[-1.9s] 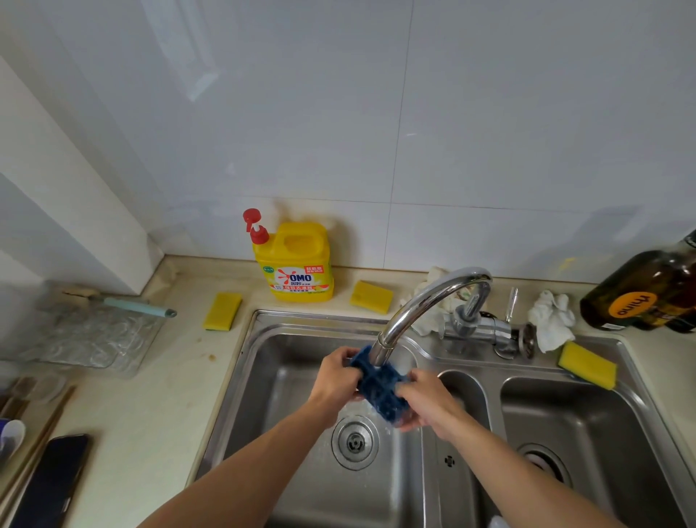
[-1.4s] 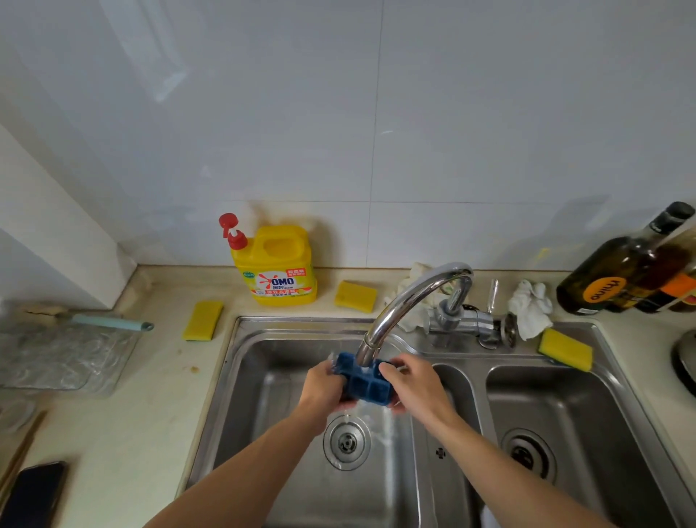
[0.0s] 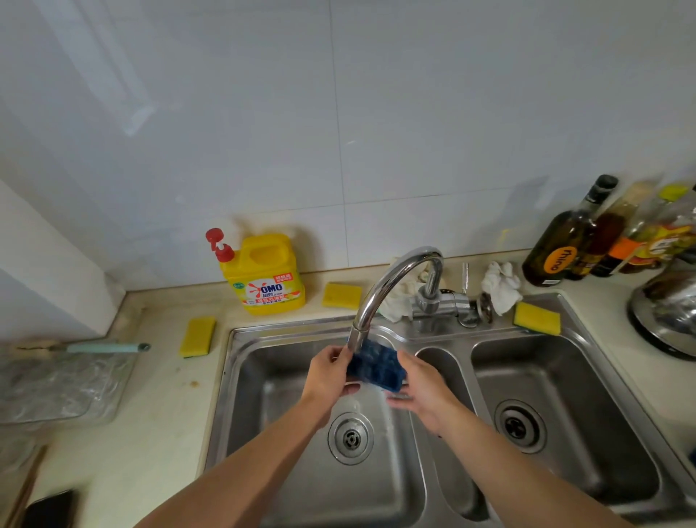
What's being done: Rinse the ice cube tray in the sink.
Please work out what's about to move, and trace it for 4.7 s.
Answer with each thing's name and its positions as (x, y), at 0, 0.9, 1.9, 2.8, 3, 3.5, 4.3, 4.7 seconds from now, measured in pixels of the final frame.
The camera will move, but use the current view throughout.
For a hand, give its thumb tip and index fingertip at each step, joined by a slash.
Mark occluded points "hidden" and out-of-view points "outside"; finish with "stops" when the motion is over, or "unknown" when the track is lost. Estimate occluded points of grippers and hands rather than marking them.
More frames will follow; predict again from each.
blue ice cube tray: (377, 366) (378, 366) (418, 391) (607, 334) (586, 417) (600, 413) outside outside
left hand: (346, 348)/(354, 353) (352, 353)/(356, 352) (387, 385)/(396, 389) (516, 407)/(531, 418) (536, 410)/(544, 423) (565, 410)/(559, 391) outside outside
right hand: (397, 351)/(385, 356) (396, 353)/(387, 359) (434, 378)/(427, 391) (658, 370)/(657, 336) (622, 441)/(621, 410) (648, 436)/(641, 410) outside outside

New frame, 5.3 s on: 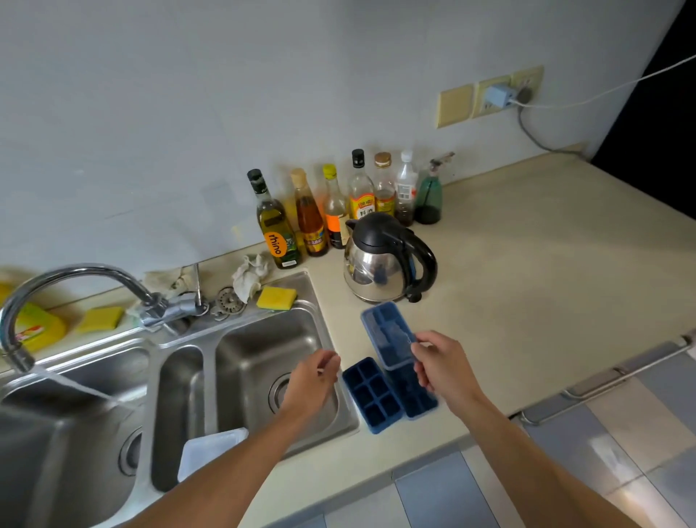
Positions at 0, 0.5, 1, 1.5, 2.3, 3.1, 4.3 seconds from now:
blue ice cube tray: (389, 335) (159, 393) (67, 414) (70, 393) (73, 386) (18, 419) (64, 403)
translucent plastic tray lid: (389, 333) (153, 393) (58, 412) (59, 390) (60, 383) (113, 361) (185, 465)
left hand: (335, 358)/(339, 362) (117, 387)/(165, 382) (42, 391)/(81, 400) (54, 369)/(73, 383) (68, 353)/(82, 376) outside/(12, 413) (29, 377)/(55, 395)
right hand: (416, 348)/(405, 345) (177, 397)/(168, 407) (24, 429)/(63, 406) (39, 401)/(55, 389) (44, 388)/(66, 381) (115, 370)/(137, 365) (224, 467)/(211, 419)

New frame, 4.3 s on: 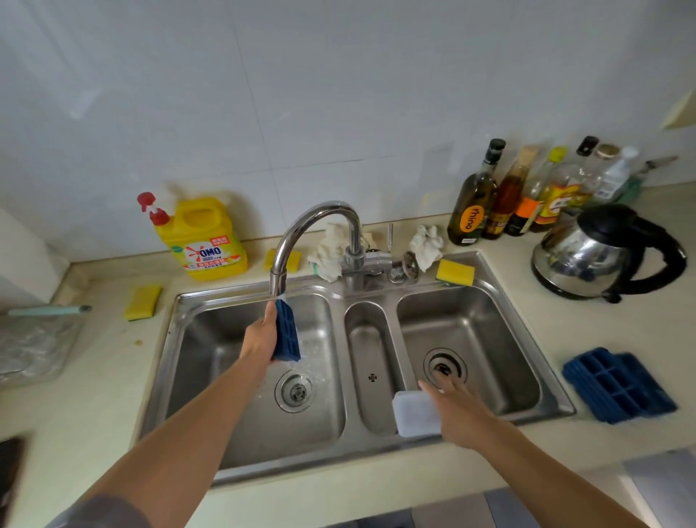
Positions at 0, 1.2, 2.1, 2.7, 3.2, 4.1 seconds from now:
blue ice cube tray: (285, 331) (294, 315) (294, 308) (275, 308) (289, 306) (289, 316)
translucent plastic tray lid: (420, 413) (382, 390) stops
left hand: (273, 300)/(281, 322) (275, 303)/(292, 308) (273, 314)/(280, 306) (267, 308)/(247, 287) (286, 311)/(287, 287) (273, 326)/(288, 306)
right hand: (446, 423)/(421, 375) (302, 308)/(302, 304) (304, 317)/(299, 313) (288, 319)/(287, 320) (302, 320)/(296, 321) (295, 316)/(300, 306)

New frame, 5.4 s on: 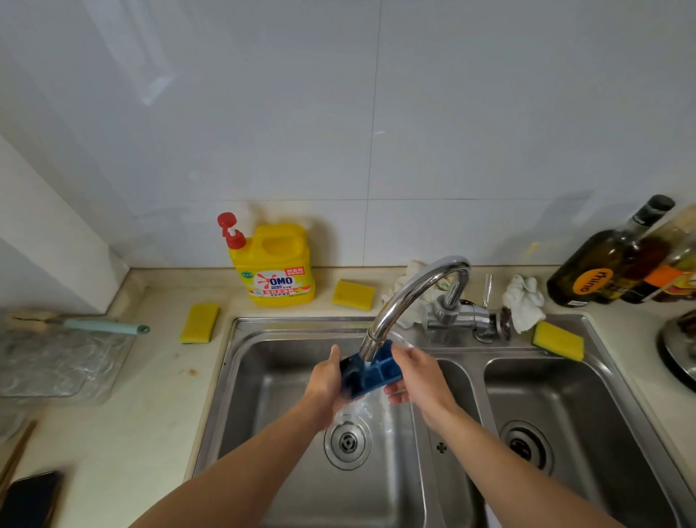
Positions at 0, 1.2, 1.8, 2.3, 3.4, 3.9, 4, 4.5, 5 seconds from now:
blue ice cube tray: (370, 370) (380, 372) (357, 367) (390, 363) (399, 377) (379, 410) (396, 404) (535, 355) (611, 434)
left hand: (337, 348)/(360, 363) (338, 346)/(357, 364) (314, 337)/(338, 351) (346, 338)/(376, 354) (366, 355)/(381, 366) (332, 396)/(333, 410) (342, 402)/(341, 418) (430, 413)/(432, 427) (493, 417)/(492, 436)
right hand: (393, 346)/(388, 360) (413, 348)/(397, 364) (390, 347)/(373, 367) (430, 336)/(412, 359) (429, 351)/(413, 381) (383, 411)/(386, 408) (397, 418)/(399, 409) (540, 389)/(565, 351) (622, 462)/(642, 433)

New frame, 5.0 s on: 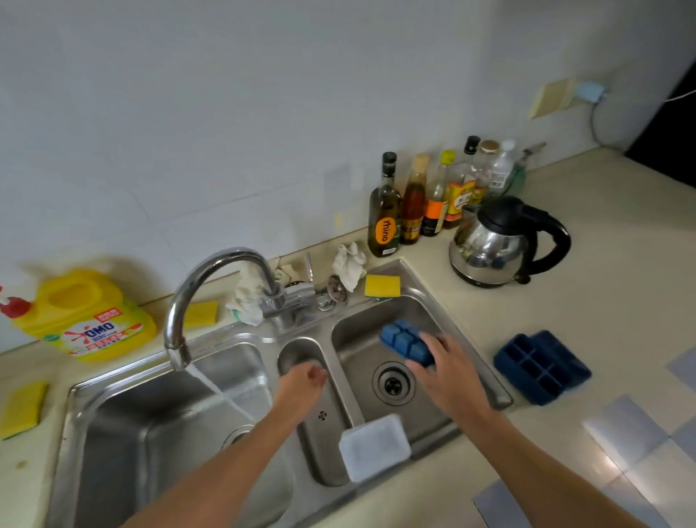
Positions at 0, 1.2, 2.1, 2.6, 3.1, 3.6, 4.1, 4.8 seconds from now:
blue ice cube tray: (408, 342) (474, 339) (531, 365) stops
blue ice cube tray: (563, 358) (563, 358) (561, 358) (557, 315) (386, 354) (255, 398) (229, 394) (196, 391)
translucent plastic tray lid: (564, 356) (564, 356) (561, 356) (558, 312) (386, 352) (258, 393) (231, 388) (197, 387)
left hand: (321, 369)/(323, 385) (441, 330)/(447, 327) (505, 342)/(514, 344) (499, 341)/(492, 341) (347, 357)/(379, 352) (224, 386)/(255, 392) (204, 372)/(239, 388) (189, 347)/(208, 376)
right hand: (409, 359)/(423, 332) (506, 321)/(493, 348) (577, 363)/(580, 366) (581, 320)/(573, 323) (419, 350)/(412, 360) (252, 424)/(270, 388) (218, 403)/(230, 392) (179, 387)/(193, 376)

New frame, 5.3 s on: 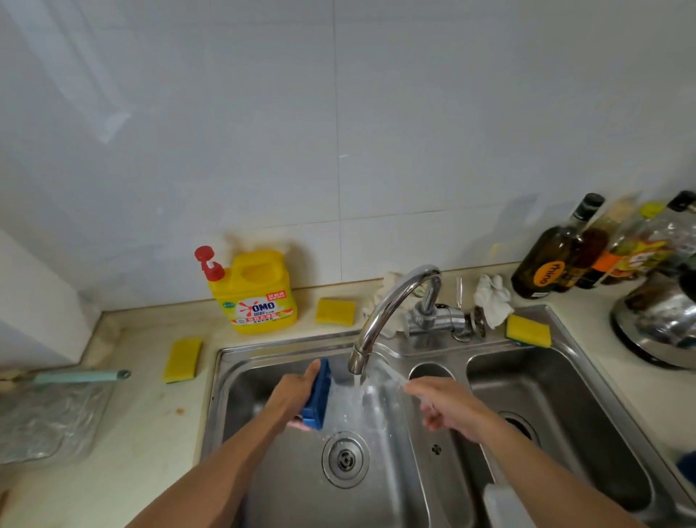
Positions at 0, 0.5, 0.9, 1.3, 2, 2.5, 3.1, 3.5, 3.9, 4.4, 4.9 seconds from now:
blue ice cube tray: (316, 394) (358, 380) (362, 381) (367, 385) (365, 391) (355, 384) (342, 379) (369, 381) (354, 385) (365, 395) (366, 382)
translucent plastic tray lid: (391, 373) (467, 410) (519, 511) (525, 520) (540, 494) stops
left hand: (318, 359)/(316, 395) (348, 382)/(357, 383) (354, 367)/(358, 375) (363, 361)/(362, 372) (348, 377)/(360, 379) (334, 393)/(333, 383) (331, 391)/(342, 387) (338, 371)/(354, 383) (321, 361)/(347, 379) (316, 366)/(347, 397) (324, 360)/(348, 380)
right hand: (402, 388)/(400, 391) (476, 453)/(478, 425) outside/(520, 467) outside/(515, 457) (382, 405)/(384, 398) (374, 396)/(369, 379) (352, 378)/(358, 363) (382, 368)/(383, 363) (377, 368)/(372, 369) (387, 373)/(380, 382) (392, 362)/(384, 371)

